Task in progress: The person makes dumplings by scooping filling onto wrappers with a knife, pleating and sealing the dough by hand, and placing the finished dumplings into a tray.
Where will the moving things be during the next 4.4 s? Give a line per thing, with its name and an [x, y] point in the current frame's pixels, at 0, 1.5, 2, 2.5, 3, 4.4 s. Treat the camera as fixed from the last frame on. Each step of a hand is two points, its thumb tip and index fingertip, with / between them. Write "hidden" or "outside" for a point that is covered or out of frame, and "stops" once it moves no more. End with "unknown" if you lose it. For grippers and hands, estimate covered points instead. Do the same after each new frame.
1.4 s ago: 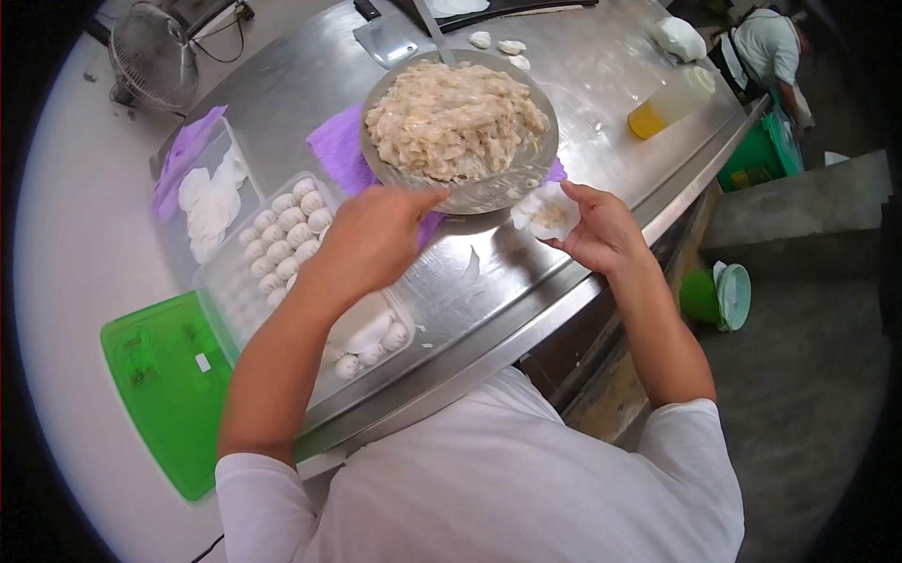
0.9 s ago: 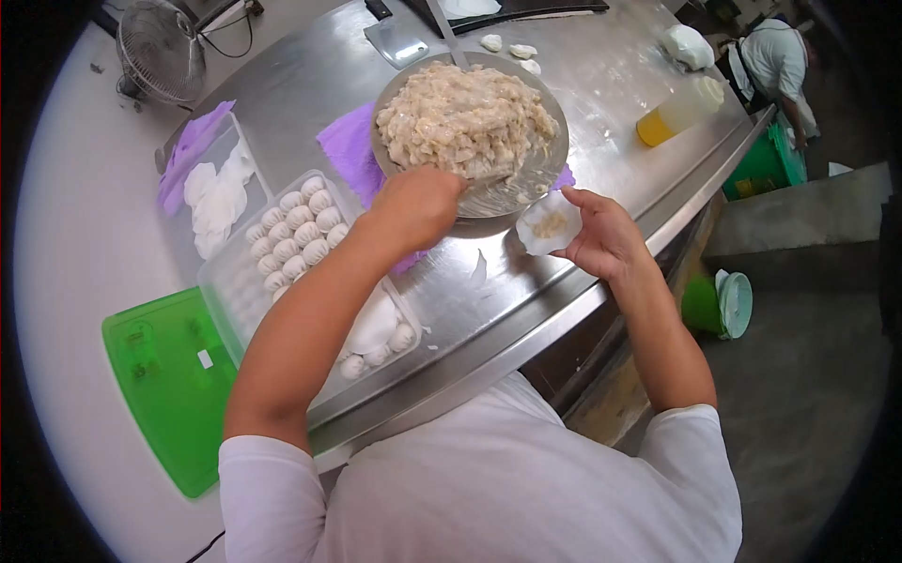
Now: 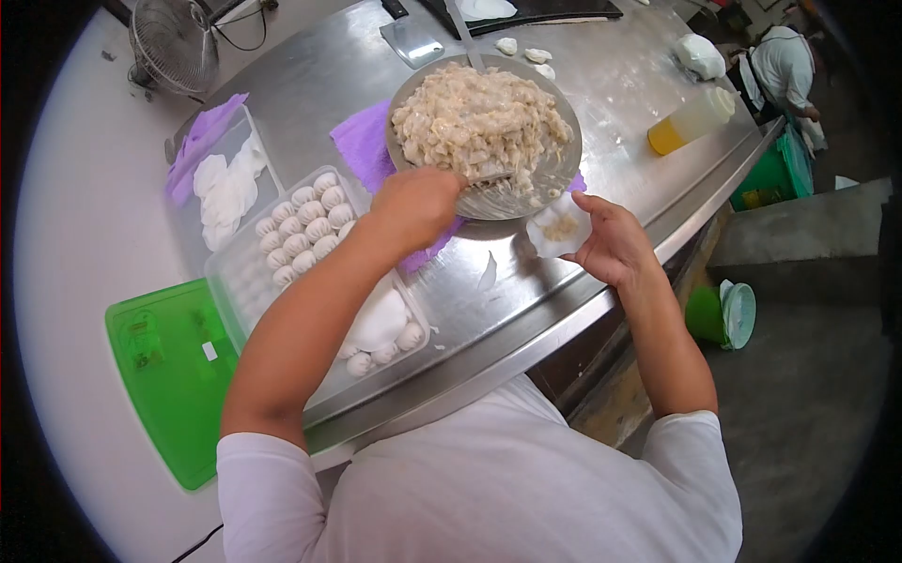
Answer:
metal filling knife: [476, 179] [468, 190] [502, 191] [473, 221] [412, 195] [412, 195]
white dumpling wrapper: [558, 227] [575, 218] [567, 226] [565, 221] [498, 236] [368, 546]
left hand: [435, 197]/[456, 181] [419, 214]/[442, 193] [463, 217]/[476, 203] [437, 241]/[464, 223] [475, 229]/[486, 217] [409, 535]/[351, 531]
right hand: [577, 192]/[551, 194] [595, 187]/[566, 187] [581, 192]/[562, 192] [584, 190]/[557, 190] [511, 251]/[489, 206] [402, 540]/[381, 530]

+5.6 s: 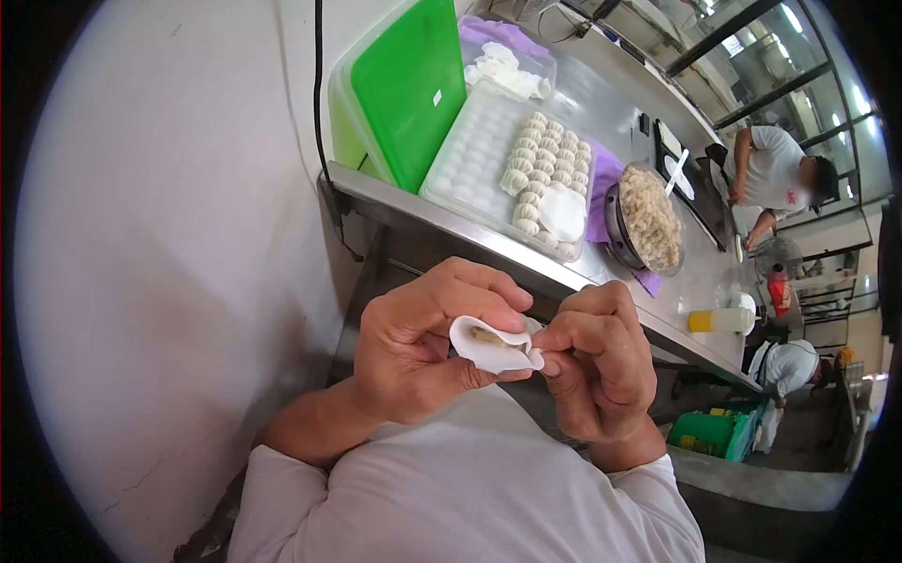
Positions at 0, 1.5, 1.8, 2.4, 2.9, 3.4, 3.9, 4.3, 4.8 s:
white dumpling wrapper: [495, 345] [670, 237] [668, 215] [612, 157] [609, 158] [573, 120] [519, 152] [525, 186] [522, 185]
left hand: [518, 380]/[509, 322] [658, 249]/[657, 228] [652, 218]/[656, 203] [602, 156]/[607, 144] [612, 169]/[611, 151] [572, 133]/[566, 111] [508, 164]/[514, 143] [513, 194]/[525, 183] [509, 195]/[512, 166]
right hand: [526, 352]/[540, 330] [664, 252]/[677, 239] [664, 222]/[676, 208] [630, 171]/[629, 165] [614, 162]/[611, 177] [592, 127]/[576, 137] [515, 178]/[528, 132] [579, 183]/[585, 165] [549, 222]/[558, 204]

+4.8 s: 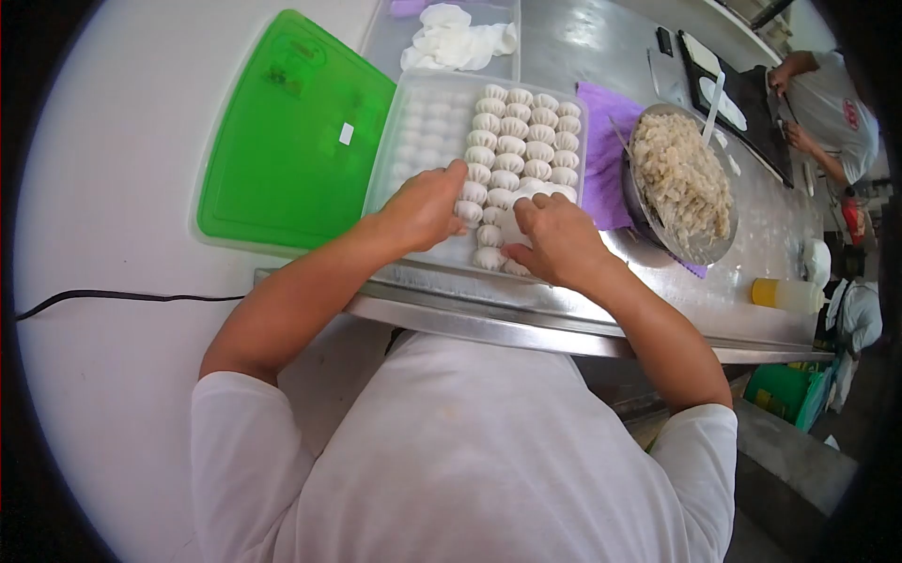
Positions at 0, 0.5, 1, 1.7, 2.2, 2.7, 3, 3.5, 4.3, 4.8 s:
metal filling knife: [630, 159] [630, 159] [630, 159] [630, 159] [630, 159] [630, 159] [630, 159] [665, 210] [686, 235] [711, 262]
white dumpling wrapper: [527, 211] [540, 205] [608, 199] [627, 190] [625, 180] [681, 243] [755, 283] [737, 310] [717, 294] [727, 277]
left hand: [462, 222]/[453, 187] [488, 186]/[475, 160] [599, 199]/[599, 187] [603, 175]/[605, 172] [573, 154]/[581, 147] [646, 227]/[646, 214] [729, 263]/[730, 257] [630, 187]/[639, 189] [650, 215]/[663, 222] [665, 234]/[687, 242]
right hand: [514, 250]/[525, 220] [525, 243]/[522, 225] [639, 182]/[625, 188] [625, 176]/[634, 182] [638, 192]/[628, 182] [697, 230]/[689, 220] [745, 272]/[697, 220] [742, 306]/[722, 291] [729, 281]/[712, 268] [741, 277]/[722, 259]

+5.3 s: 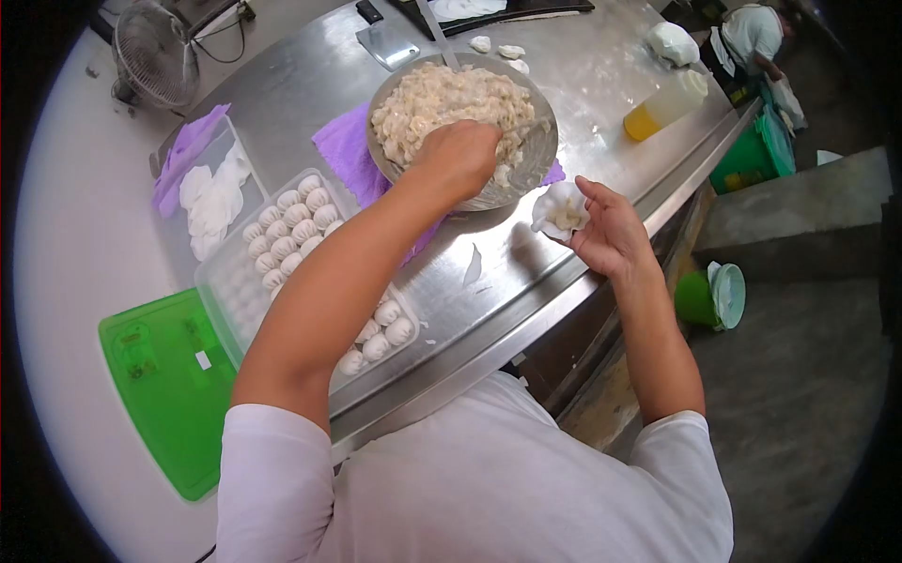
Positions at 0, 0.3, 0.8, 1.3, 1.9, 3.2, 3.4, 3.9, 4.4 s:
metal filling knife: [516, 132] [481, 183] [471, 197] [501, 216] [414, 194] stops
white dumpling wrapper: [560, 211] [557, 211] [547, 211] [538, 207] [502, 219] [391, 441] [387, 484] outside outside
left hand: [474, 159]/[494, 135] [431, 199]/[452, 186] [419, 215]/[440, 199] [434, 240]/[465, 219] [445, 207]/[443, 174] [442, 430]/[388, 407] [431, 469]/[388, 457] outside outside
right hand: [580, 177]/[559, 182] [576, 177]/[556, 179] [561, 178]/[540, 182] [576, 164]/[532, 173] [530, 180]/[497, 177] [453, 414]/[420, 358] [432, 462]/[414, 446] outside outside

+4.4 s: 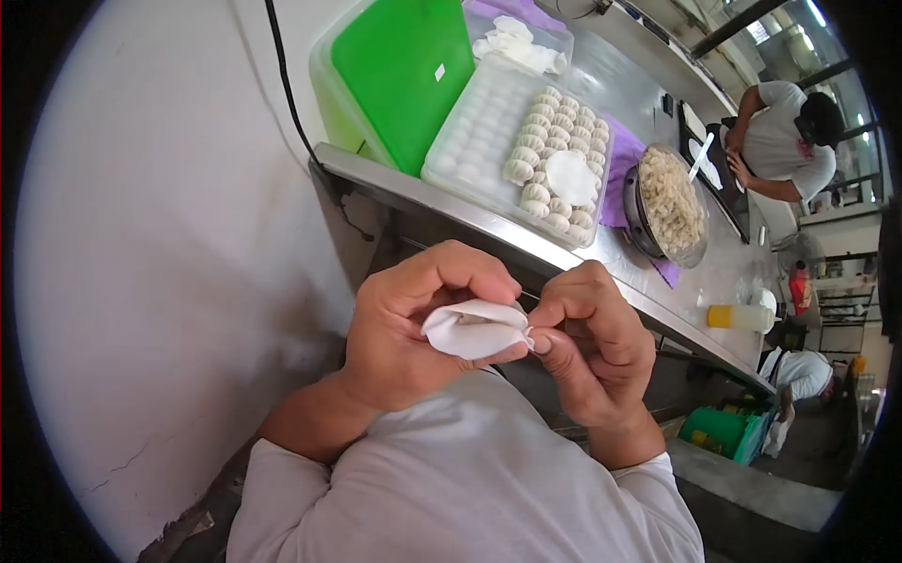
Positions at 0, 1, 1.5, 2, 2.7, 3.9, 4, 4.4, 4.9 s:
white dumpling wrapper: [478, 329] [466, 313] [475, 312] [548, 292] [633, 227] [538, 102] [525, 112] [512, 159] [524, 182]
left hand: [519, 355]/[509, 296] [462, 343]/[450, 285] [460, 331]/[455, 287] [547, 297]/[542, 260] [640, 195]/[640, 202] [549, 107]/[547, 79] [531, 120]/[530, 91] [512, 163]/[518, 140] [517, 187]/[532, 166]
right hand: [526, 340]/[533, 316] [484, 332]/[495, 311] [483, 330]/[496, 308] [559, 299]/[571, 284] [661, 236]/[666, 217] [570, 124]/[588, 106] [532, 161]/[563, 102] [527, 166]/[545, 113] [588, 171]/[596, 150]

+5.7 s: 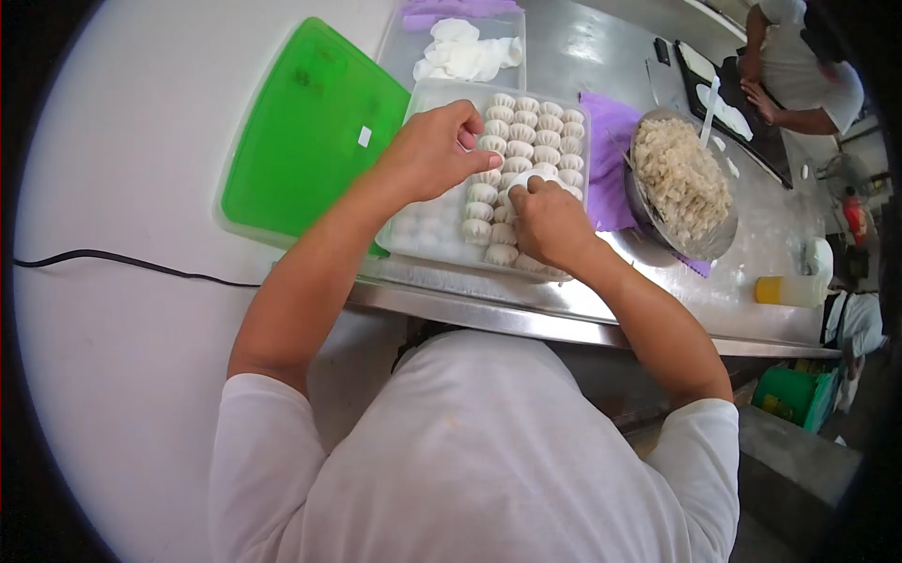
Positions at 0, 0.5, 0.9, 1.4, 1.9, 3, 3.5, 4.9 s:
metal filling knife: [636, 177] [638, 180] [640, 183] [699, 205] [693, 207] [677, 234] [664, 215] [693, 252]
white dumpling wrapper: [537, 189] [594, 163] [685, 249] [707, 289] [712, 291] [707, 286] [701, 277] [710, 264]
left hand: [493, 161]/[473, 128] [606, 166]/[605, 158] [622, 157]/[638, 149] [681, 196]/[689, 196] [685, 196]/[692, 198] [663, 218]/[675, 222] [656, 208]/[661, 209] [672, 224]/[695, 230]
right hand: [526, 221]/[519, 202] [644, 143]/[626, 152] [712, 232]/[693, 220] [735, 281]/[718, 270] [743, 278]/[724, 270] [736, 271]/[718, 263] [727, 264]/[710, 255] [746, 253]/[723, 238]

